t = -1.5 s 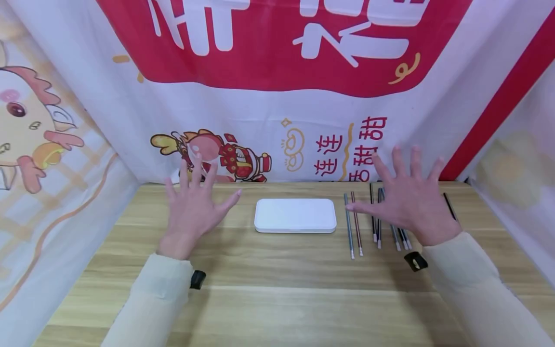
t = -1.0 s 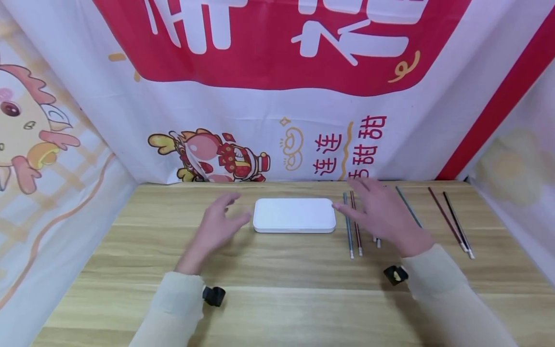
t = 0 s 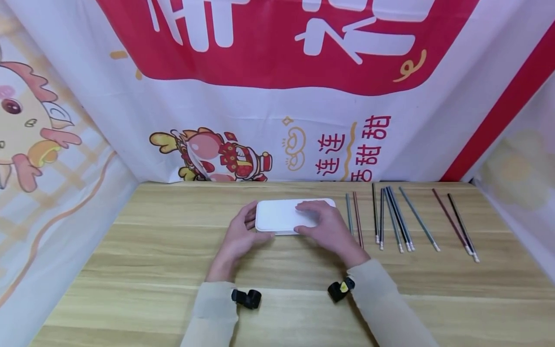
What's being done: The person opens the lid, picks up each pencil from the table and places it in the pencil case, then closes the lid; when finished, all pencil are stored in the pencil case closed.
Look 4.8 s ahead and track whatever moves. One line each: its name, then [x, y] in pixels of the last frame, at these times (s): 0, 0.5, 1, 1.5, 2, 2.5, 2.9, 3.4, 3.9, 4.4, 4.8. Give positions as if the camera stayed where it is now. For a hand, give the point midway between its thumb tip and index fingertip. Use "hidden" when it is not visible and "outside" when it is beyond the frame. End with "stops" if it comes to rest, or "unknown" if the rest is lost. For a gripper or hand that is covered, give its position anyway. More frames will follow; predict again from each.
right hand: [291, 218] [288, 221] [285, 221] [285, 221] [286, 222] [284, 221] [285, 225] [290, 226] [312, 218] [323, 217] [325, 201]

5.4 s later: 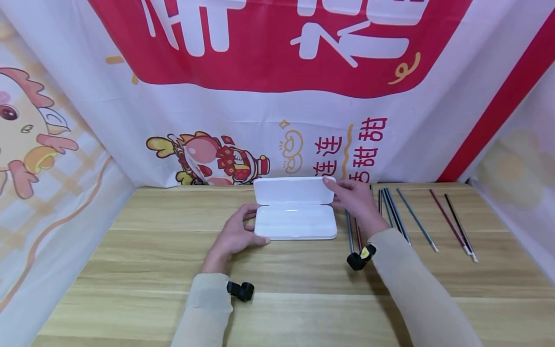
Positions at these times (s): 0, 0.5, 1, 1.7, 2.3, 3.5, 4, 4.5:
right hand: [325, 182] [323, 177] [323, 178] [345, 182] [391, 201] [475, 237] [471, 241] [469, 245]

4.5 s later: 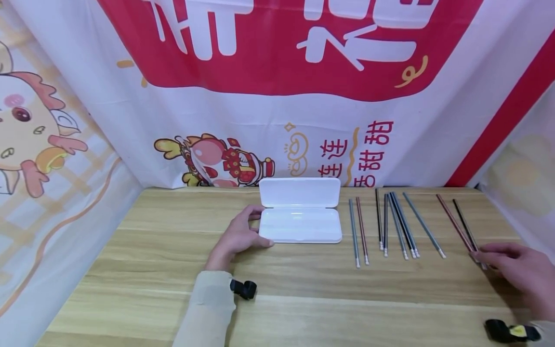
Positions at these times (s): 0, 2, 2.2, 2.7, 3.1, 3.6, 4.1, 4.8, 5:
black pencil: [468, 232] [471, 223] [458, 220] [425, 219] [386, 223] [356, 227] [325, 219] [300, 223] [298, 224]
right hand: [477, 251] [475, 235] [464, 236] [434, 237] [395, 238] [368, 236] [341, 224] [321, 220] [319, 221]

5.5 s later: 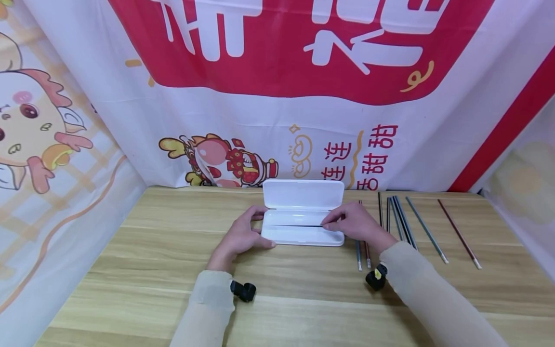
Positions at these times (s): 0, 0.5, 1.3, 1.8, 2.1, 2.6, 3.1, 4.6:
right hand: [319, 224] [319, 224] [327, 215] [347, 212] [358, 215] [376, 222] [408, 232] [465, 246]

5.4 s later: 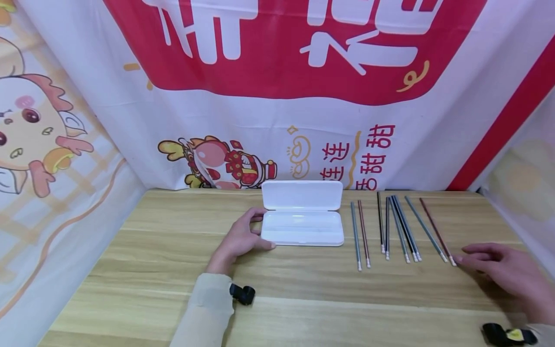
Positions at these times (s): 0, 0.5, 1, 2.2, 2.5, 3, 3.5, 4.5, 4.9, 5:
red pencil: [438, 231] [434, 231] [429, 230] [432, 227] [431, 227] [432, 222] [417, 219] [357, 217] [339, 215] [332, 215]
right hand: [457, 250] [444, 249] [440, 253] [444, 249] [443, 249] [441, 247] [430, 241] [382, 228] [363, 220] [357, 219]

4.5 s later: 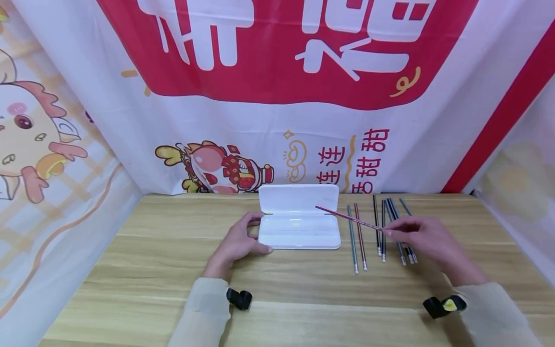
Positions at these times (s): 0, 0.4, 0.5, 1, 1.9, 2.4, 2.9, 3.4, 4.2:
red pencil: [354, 220] [336, 218] [329, 218] [309, 221] [297, 228] stops
right hand: [378, 230] [359, 223] [354, 222] [331, 220] [319, 223] [319, 224] [319, 225] [321, 224] [343, 223]

